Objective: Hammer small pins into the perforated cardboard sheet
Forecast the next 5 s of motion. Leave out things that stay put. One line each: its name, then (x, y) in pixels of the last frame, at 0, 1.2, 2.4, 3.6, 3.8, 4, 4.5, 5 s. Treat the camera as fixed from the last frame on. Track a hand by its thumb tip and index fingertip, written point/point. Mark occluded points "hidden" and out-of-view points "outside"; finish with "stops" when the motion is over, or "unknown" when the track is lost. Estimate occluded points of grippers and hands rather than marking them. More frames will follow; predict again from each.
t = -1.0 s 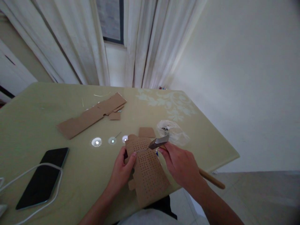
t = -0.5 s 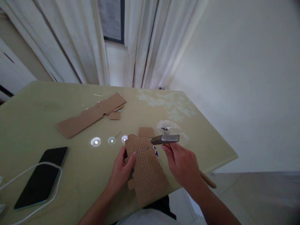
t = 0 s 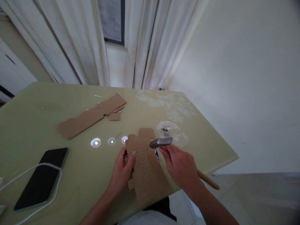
wooden-handled hammer: (177, 156) (168, 156) (175, 158) (183, 155) (180, 155) (178, 153) (175, 156) (175, 157)
left hand: (135, 150)/(134, 150) (131, 148)/(131, 153) (135, 151)/(134, 153) (152, 152)/(152, 150) (148, 148)/(149, 151) stops
right hand: (163, 147)/(162, 148) (160, 142)/(159, 149) (159, 151)/(161, 154) (173, 150)/(170, 149) (170, 149)/(167, 150) (166, 147)/(163, 148) (161, 148)/(160, 149) (160, 150)/(159, 150)

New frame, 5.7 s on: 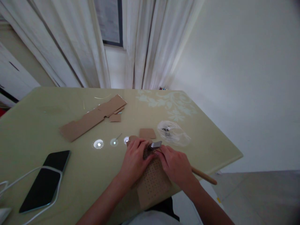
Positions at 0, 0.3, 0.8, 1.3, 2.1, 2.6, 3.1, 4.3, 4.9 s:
wooden-handled hammer: (174, 159) (188, 153) (199, 144) (210, 142) (206, 142) (206, 142) (205, 141) (202, 141) (180, 148)
left hand: (152, 154)/(150, 143) (128, 132)/(127, 130) (119, 136)/(118, 138) (115, 130)/(117, 128) (151, 145)/(153, 147) (150, 145)/(152, 148) (150, 146)/(153, 148) stops
right hand: (158, 151)/(158, 152) (181, 151)/(178, 148) (198, 141)/(193, 147) (218, 138)/(208, 141) (212, 139)/(202, 142) (211, 139)/(202, 141) (208, 137)/(199, 140) (205, 137)/(196, 140) (169, 145)/(168, 147)

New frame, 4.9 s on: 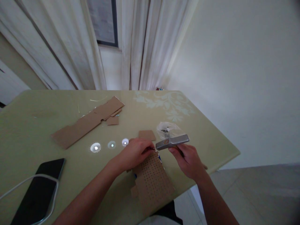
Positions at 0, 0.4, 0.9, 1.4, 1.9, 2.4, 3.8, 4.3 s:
wooden-handled hammer: (180, 149) (181, 149) (182, 149) (181, 155) (182, 152) (181, 154) (179, 157) (178, 161)
left hand: (150, 150)/(153, 152) (150, 151)/(152, 153) (152, 152)/(152, 154) (150, 152)/(151, 154) (152, 152)/(153, 154) (151, 152)/(152, 154) (153, 161)/(153, 151) (153, 161)/(152, 151)
right hand: (170, 147)/(168, 149) (167, 146)/(168, 147) (168, 147)/(168, 149) (164, 149)/(166, 151) (168, 148)/(169, 150) (166, 150)/(166, 151) (163, 150)/(163, 151) (160, 153)/(161, 154)

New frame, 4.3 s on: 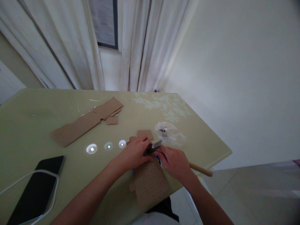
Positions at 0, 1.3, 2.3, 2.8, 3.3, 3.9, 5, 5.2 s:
wooden-handled hammer: (174, 158) (177, 150) (162, 147) (163, 151) stops
perforated cardboard sheet: (148, 173) (146, 167) (146, 167) (146, 167) (146, 167) (146, 167) outside outside
left hand: (151, 158)/(150, 149) (123, 186)/(118, 173) (130, 190)/(126, 174) unknown
right hand: (158, 151)/(159, 152) (172, 148)/(167, 148) (150, 141)/(152, 139) (172, 162)/(174, 155) (173, 162)/(174, 156) (174, 161)/(175, 155) (167, 222)/(155, 200) (165, 219)/(154, 200)

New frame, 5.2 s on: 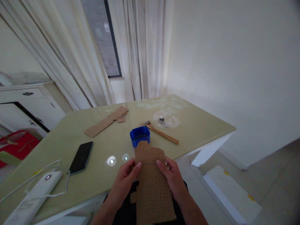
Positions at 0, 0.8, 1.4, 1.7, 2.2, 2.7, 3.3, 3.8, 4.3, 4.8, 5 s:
perforated cardboard sheet: (153, 181) (154, 182) (154, 189) (152, 192) (150, 182) (151, 180) (151, 181) (152, 187) (148, 188) (148, 188) (149, 190)
small metal pin: hidden hidden hidden (151, 173) (140, 162) (132, 153) (124, 147) (118, 141) stops
left hand: (143, 163)/(145, 164) (132, 165)/(134, 164) (139, 175)/(139, 178) (141, 177)/(142, 178) (131, 168)/(134, 160) (124, 154)/(125, 154) (114, 139)/(113, 141) (136, 181)/(142, 180) (134, 181)/(139, 181) (125, 173)/(129, 166) (138, 179)/(143, 176)
right hand: (157, 161)/(153, 159) (159, 162)/(154, 161) (154, 171)/(150, 166) (152, 173)/(149, 167) (154, 166)/(152, 166) (155, 164)/(154, 168) (155, 165)/(154, 169) (155, 169)/(151, 165) (151, 175)/(145, 169) (150, 169)/(148, 168) (148, 171)/(147, 173)

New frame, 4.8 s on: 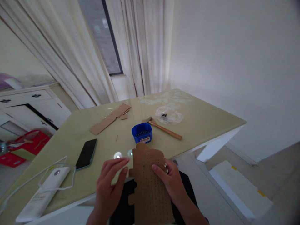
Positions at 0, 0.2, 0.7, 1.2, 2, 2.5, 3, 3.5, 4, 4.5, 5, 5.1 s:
perforated cardboard sheet: (150, 184) (152, 186) (148, 178) (151, 178) (151, 185) (153, 181) (151, 181) (150, 181) (150, 190) (148, 191) (151, 186) (151, 185)
small metal pin: hidden hidden hidden (116, 134) (122, 143) (121, 142) (120, 140) (119, 139) stops
left hand: (128, 169)/(131, 162) (140, 175)/(145, 172) (146, 199)/(152, 196) (115, 134)/(115, 135) (138, 172)/(145, 170) (125, 149)/(128, 145) (122, 139)/(122, 138) (120, 138)/(122, 137) (142, 174)/(145, 174) (138, 172)/(140, 177) (141, 174)/(145, 172) (140, 172)/(144, 169)
right hand: (152, 166)/(151, 164) (150, 167)/(150, 168) (149, 168)/(151, 173) (153, 163)/(153, 166) (154, 166)/(152, 162) (156, 163)/(154, 160) (154, 164)/(153, 161) (155, 163)/(154, 161) (152, 170)/(152, 164) (149, 170)/(149, 165) (149, 170)/(151, 170) (149, 169)/(152, 170)

